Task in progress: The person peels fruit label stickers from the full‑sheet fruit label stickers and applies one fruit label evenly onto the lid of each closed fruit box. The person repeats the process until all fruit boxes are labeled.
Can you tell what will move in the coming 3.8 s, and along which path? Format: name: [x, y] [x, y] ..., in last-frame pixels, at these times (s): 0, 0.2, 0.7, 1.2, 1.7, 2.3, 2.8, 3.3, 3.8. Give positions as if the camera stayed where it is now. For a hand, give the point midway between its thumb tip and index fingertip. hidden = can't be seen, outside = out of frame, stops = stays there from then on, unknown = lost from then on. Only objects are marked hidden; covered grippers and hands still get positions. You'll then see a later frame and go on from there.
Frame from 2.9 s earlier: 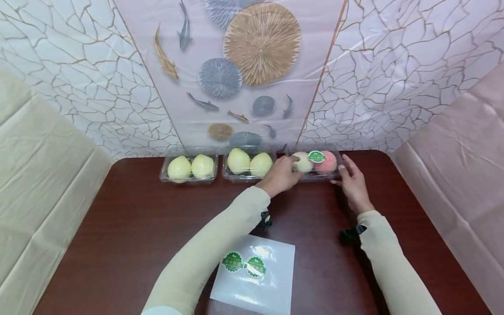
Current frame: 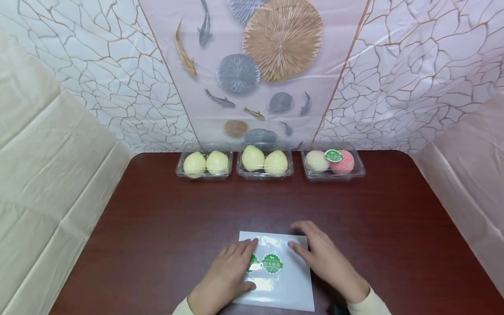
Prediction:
clear plastic box of two yellow pears: [265, 162] [265, 162] [265, 162] [265, 161] [266, 168] [270, 180] [269, 184] stops
right hand: [294, 234] [299, 206] [294, 172] [294, 170] [296, 179] [302, 191] [301, 197] [294, 225] [281, 260]

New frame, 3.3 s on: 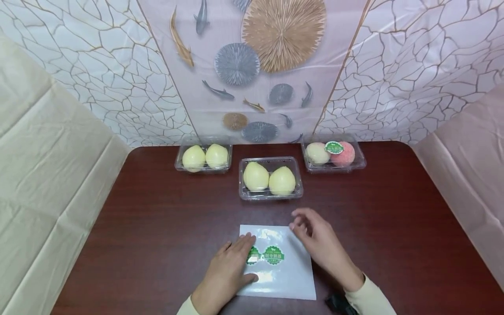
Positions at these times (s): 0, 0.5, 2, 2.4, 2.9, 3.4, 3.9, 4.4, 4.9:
round green fruit label sticker: [273, 255] [273, 255] [273, 255] [273, 255] [273, 255] [273, 255] [273, 255] [273, 255] [284, 249]
left hand: [261, 256] [261, 256] [261, 256] [262, 256] [261, 255] [261, 255] [258, 247] [268, 246] [274, 246]
right hand: [296, 218] [282, 253] [279, 253] [280, 252] [287, 250] [288, 258] [286, 255] [289, 249] [290, 241]

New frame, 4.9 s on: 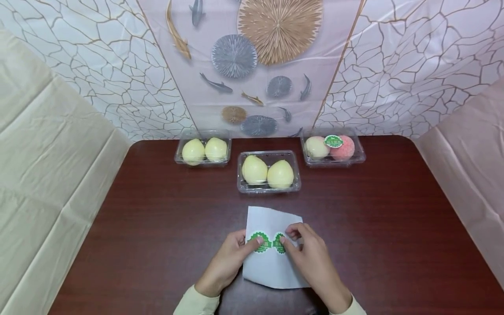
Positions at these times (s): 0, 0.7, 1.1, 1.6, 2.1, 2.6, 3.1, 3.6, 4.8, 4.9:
white glossy sticker backing sheet: [276, 248] [262, 228] [261, 228] [260, 227] [257, 231] [274, 250] stops
round green fruit label sticker: [280, 242] [280, 224] [281, 222] [282, 220] [296, 214] [296, 211] [284, 215] [278, 217] [272, 192] [269, 183]
left hand: [271, 239] [270, 219] [269, 219] [264, 220] [256, 220] [247, 214] [288, 226] [276, 220] [267, 194] [266, 185]
right hand: [287, 235] [286, 224] [281, 226] [294, 221] [314, 214] [313, 213] [297, 221] [283, 228] [287, 193] [287, 184]

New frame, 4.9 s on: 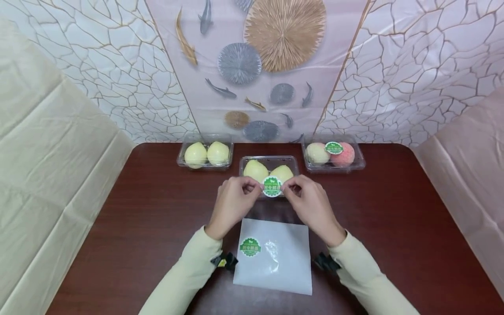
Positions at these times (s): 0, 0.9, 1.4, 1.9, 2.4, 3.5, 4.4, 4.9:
round green fruit label sticker: [271, 186] [276, 168] [277, 167] [277, 168] [276, 172] [279, 172] [281, 171] [275, 169]
left hand: [267, 188] [261, 176] [261, 176] [263, 173] [274, 172] [266, 172] [271, 167] [262, 175]
right hand: [288, 188] [286, 174] [287, 174] [287, 172] [280, 172] [284, 173] [283, 169] [285, 175]

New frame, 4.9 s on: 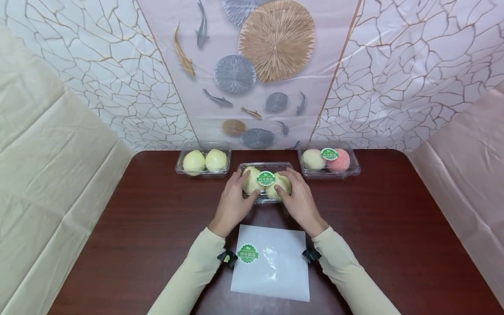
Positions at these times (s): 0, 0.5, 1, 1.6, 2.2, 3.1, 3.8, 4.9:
clear plastic box of two yellow pears: [266, 183] [265, 183] [265, 183] [264, 175] [264, 165] [265, 159] stops
left hand: [259, 180] [261, 187] [261, 187] [260, 179] [261, 168] [261, 161] [256, 184] [249, 232]
right hand: [281, 180] [283, 186] [283, 188] [282, 181] [281, 171] [282, 164] [293, 177] [298, 228]

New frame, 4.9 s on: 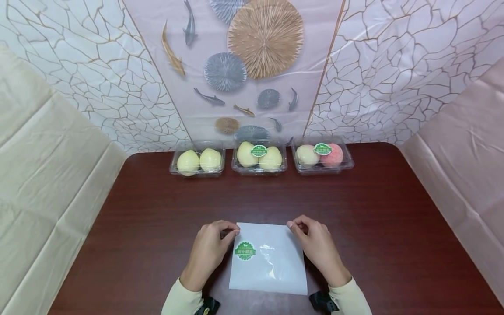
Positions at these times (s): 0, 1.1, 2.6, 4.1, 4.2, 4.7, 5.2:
clear plastic box of two yellow pears: [198, 160] [198, 160] [198, 161] [196, 180] [198, 183] [209, 193] [228, 197]
left hand: [245, 230] [248, 248] [190, 161] [183, 179] [184, 181] [195, 190] [213, 193]
right hand: [293, 224] [288, 244] [289, 250] stops

